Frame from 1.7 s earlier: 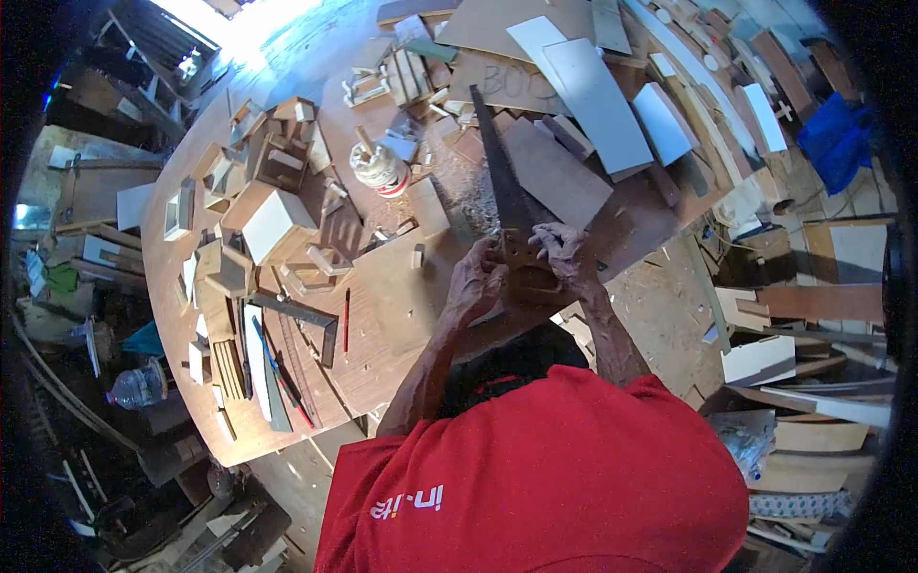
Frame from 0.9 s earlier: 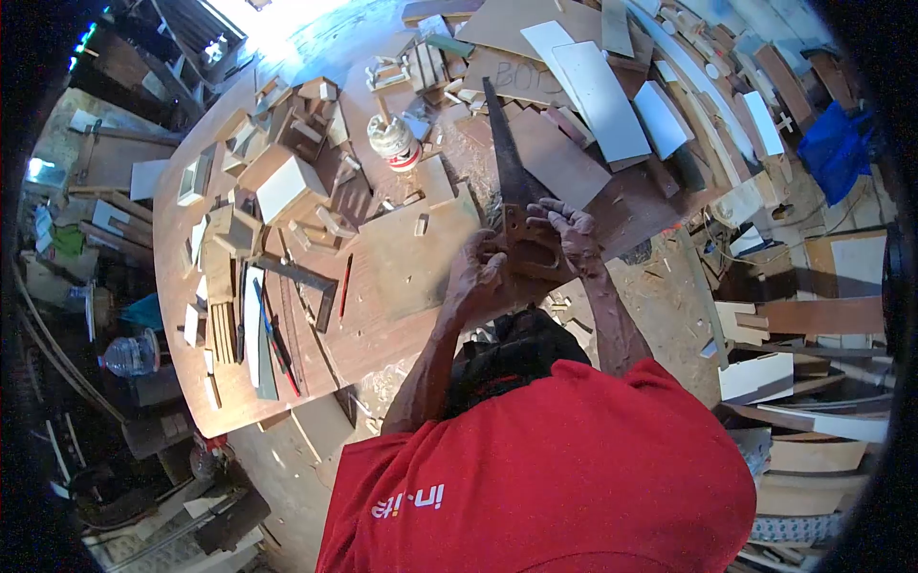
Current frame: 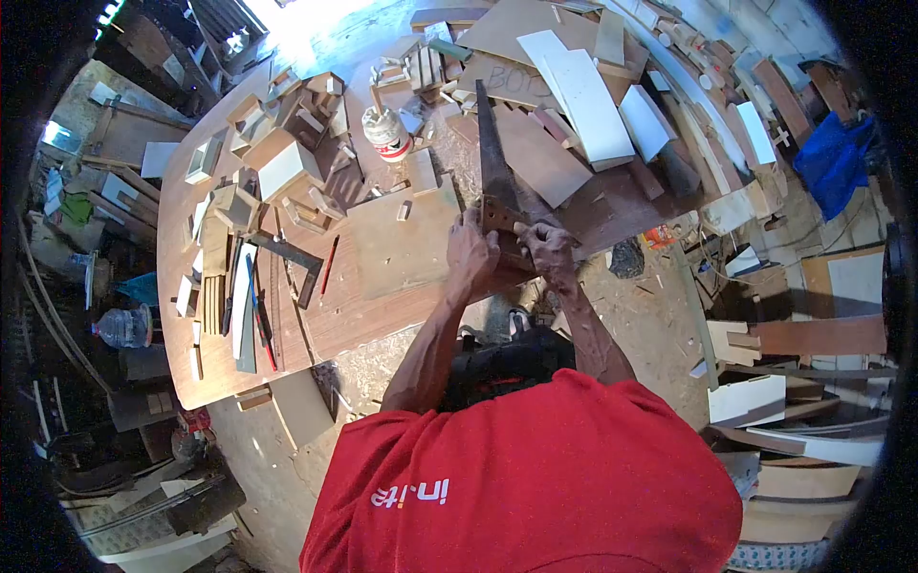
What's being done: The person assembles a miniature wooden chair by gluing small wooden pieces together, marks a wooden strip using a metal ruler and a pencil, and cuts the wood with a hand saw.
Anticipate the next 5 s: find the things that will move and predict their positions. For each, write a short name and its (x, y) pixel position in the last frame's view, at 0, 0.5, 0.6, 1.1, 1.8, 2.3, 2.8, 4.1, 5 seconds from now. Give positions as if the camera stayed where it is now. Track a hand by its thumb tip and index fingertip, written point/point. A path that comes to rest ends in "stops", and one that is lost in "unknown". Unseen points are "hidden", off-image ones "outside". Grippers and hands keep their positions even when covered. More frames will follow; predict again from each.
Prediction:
pale wooden strip: hidden (576, 195) (576, 195) (585, 189) (551, 202) (441, 213) (356, 235) (316, 246) (305, 235)
left hand: (491, 232)/(478, 209) (492, 233)/(476, 198) (491, 236)/(475, 200) (490, 231)/(476, 200) (537, 200)/(527, 184) (421, 219)/(423, 215) (337, 243)/(355, 250) (313, 261)/(324, 264) (302, 248)/(298, 245)
right hand: (519, 226)/(524, 247) (567, 209)/(584, 181) (567, 200)/(581, 169) (572, 203)/(590, 181) (573, 218)/(565, 207) (497, 204)/(511, 219) (382, 219)/(377, 216) (325, 228)/(331, 225) (325, 220)/(325, 227)

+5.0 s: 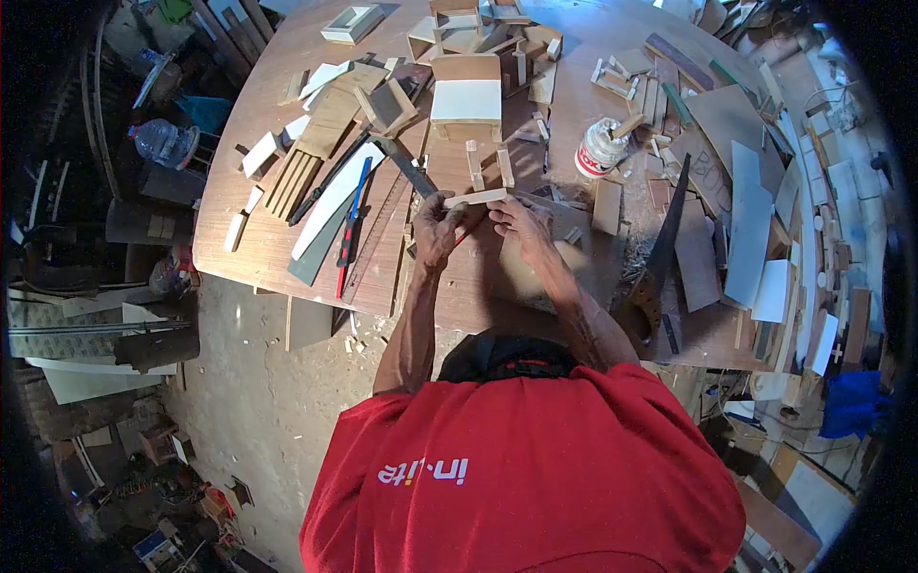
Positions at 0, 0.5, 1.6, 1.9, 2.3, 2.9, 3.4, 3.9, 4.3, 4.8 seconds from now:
pale wooden strip: (476, 198) (476, 193) (475, 194) (473, 192) (471, 191) (468, 188) (469, 188) (469, 189) (446, 198) (438, 194)
red pencil: (470, 229) (470, 229) (470, 229) (470, 229) (470, 229) (470, 229) (470, 229) (470, 229) (470, 229) (502, 240)
left hand: (461, 205)/(454, 196) (460, 200)/(456, 191) (458, 203)/(454, 196) (459, 200)/(450, 191) (463, 195)/(455, 190) (466, 189)/(463, 185) (469, 191)/(471, 186) (471, 188)/(470, 187) (446, 202)/(445, 197) (436, 200)/(432, 193)
right hand: (505, 196)/(497, 200) (516, 199)/(520, 193) (512, 194)/(516, 179) (511, 193)/(513, 181) (511, 195)/(513, 181) (514, 192)/(514, 181) (520, 192)/(520, 182) (525, 198)/(529, 194) (482, 230)/(478, 219) (512, 252)/(513, 239)

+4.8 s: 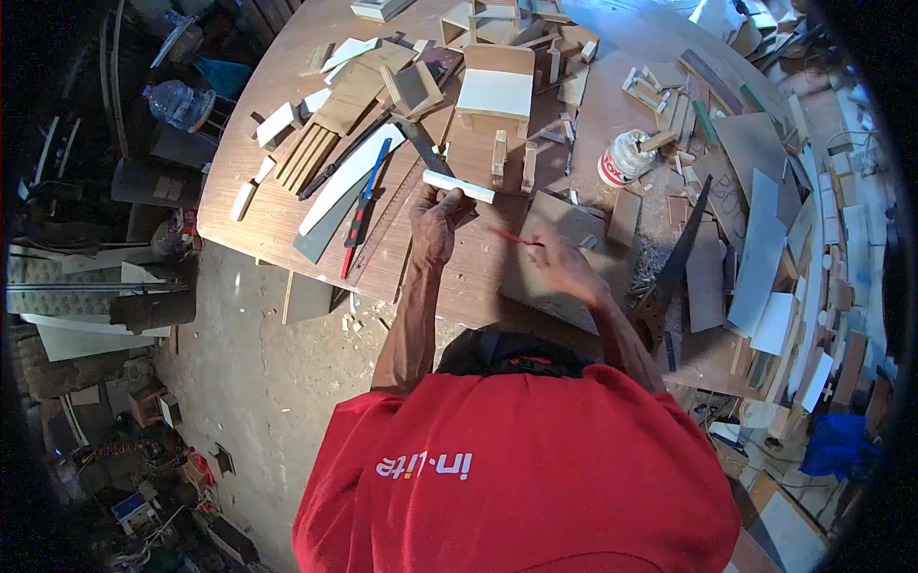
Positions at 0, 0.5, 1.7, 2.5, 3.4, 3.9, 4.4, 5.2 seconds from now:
pale wooden strip: (459, 186) (499, 204) (504, 207) (487, 185) stops
red pencil: (518, 239) (583, 205) (574, 192) (579, 187) (587, 172) (567, 163) (549, 173) (534, 183)
left hand: (456, 192)/(452, 183) (500, 210)/(500, 200) (499, 211)/(490, 197) (490, 188)/(490, 191) stops
right hand: (527, 253)/(529, 240) (536, 221)/(534, 222) (537, 210)/(541, 207) (560, 205)/(557, 220) (589, 189)/(579, 165) (574, 163)/(557, 162) (547, 174)/(538, 172) (528, 185)/(528, 182)

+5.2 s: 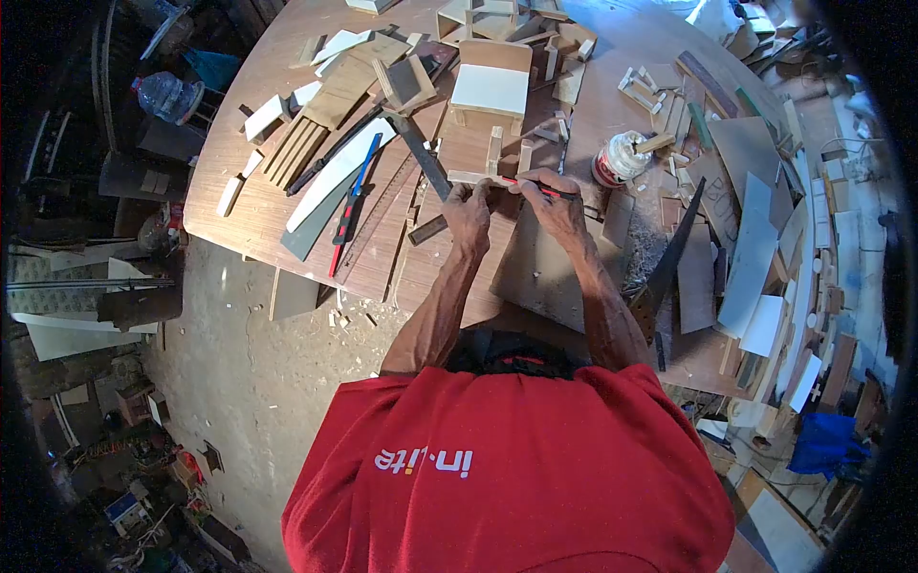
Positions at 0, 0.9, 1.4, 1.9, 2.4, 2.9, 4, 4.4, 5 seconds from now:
pale wooden strip: (482, 179) (482, 178) (481, 179) (481, 178) (481, 179) (482, 178) (545, 238) (560, 261) (566, 268)
red pencil: (538, 189) (535, 187) (534, 188) (534, 188) (534, 188) (536, 181) (588, 258) (608, 278) (607, 283)
left hand: (486, 182)/(486, 185) (484, 181)/(485, 185) (487, 180)/(487, 185) (487, 180)/(486, 186) (486, 180)/(486, 186) (486, 179)/(485, 187) (513, 264)/(509, 256) (467, 239)/(453, 227) (440, 235)/(440, 218)
right hand: (523, 185)/(523, 182) (518, 186)/(519, 181) (523, 182)/(519, 181) (520, 184)/(520, 182) (519, 186)/(519, 181) (533, 178)/(528, 175) (573, 250)/(570, 253) (588, 269)/(586, 272) (593, 276)/(592, 273)

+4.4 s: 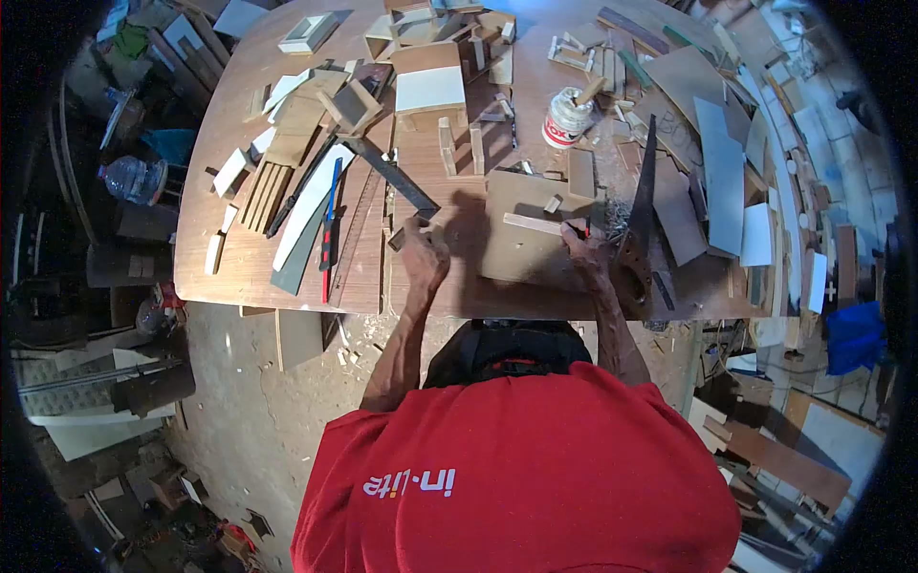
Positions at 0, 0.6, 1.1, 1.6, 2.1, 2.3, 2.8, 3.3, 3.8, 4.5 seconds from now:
pale wooden strip: (535, 225) (543, 231) (546, 232) (546, 232) (533, 226) (557, 225) (622, 258) (643, 278) (649, 278) (643, 274)
red pencil: (587, 229) (587, 235) (588, 231) (611, 311) (661, 338) (656, 328) (662, 292) (664, 302) (673, 312) (667, 304)
metal try square with dark handle: (403, 183) (400, 180) (433, 240) (588, 244) (647, 270) (640, 259) (578, 233) (574, 248) (579, 252) (572, 246)
left hand: (442, 230)/(426, 222) (416, 234)/(412, 218) (450, 315)/(449, 292) (570, 322)/(578, 298) (537, 247)/(544, 214) (544, 243)/(545, 229) (608, 279)/(612, 282) (631, 298)/(633, 297) (627, 301)/(634, 305) (628, 291)/(629, 304)
right hand: (565, 226)/(564, 230) (572, 232)/(571, 230) (572, 236)/(575, 227) (593, 300)/(591, 310) (652, 322)/(645, 327) (643, 315)/(639, 316) (637, 283)/(632, 292) (643, 291)/(628, 288) (653, 297)/(640, 296) (645, 289)/(635, 293)

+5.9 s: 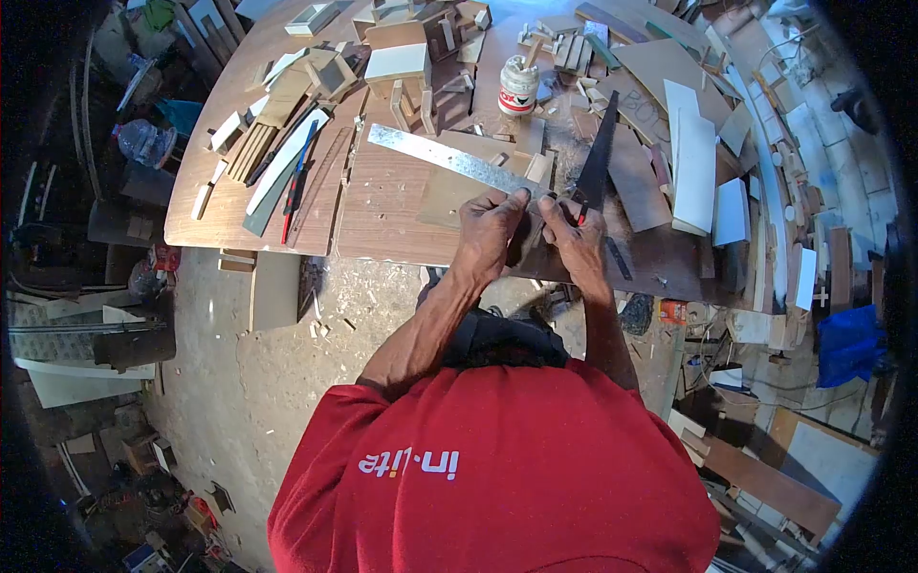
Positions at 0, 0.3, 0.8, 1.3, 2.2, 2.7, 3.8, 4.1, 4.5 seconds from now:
pale wooden strip: (532, 179) (522, 178) (527, 186) (523, 191) (512, 189) (499, 188) (349, 211) (350, 203) (341, 202)
red pencil: (582, 215) (599, 219) (577, 221) (590, 230) (589, 244) (542, 215) (450, 193) (430, 196) (404, 193)
metal try square with dark handle: (473, 168) (463, 161) (464, 158) (465, 165) (462, 167) (438, 171) (393, 168) (388, 167) (382, 160)
left hand: (522, 194)/(519, 213) (511, 192)/(509, 210) (518, 199)/(522, 209) (514, 199)/(515, 216) (502, 196)/(508, 207) (487, 200)/(493, 211) (349, 221)/(352, 212) (350, 215)/(354, 205) (339, 212)/(349, 203)
right hand: (545, 202)/(542, 221) (662, 202)/(607, 203) (573, 211)/(570, 204) (583, 218)/(580, 213) (594, 217)/(580, 221) (514, 200)/(509, 204) (427, 190)/(427, 203) (408, 194)/(418, 204) (388, 193)/(394, 199)

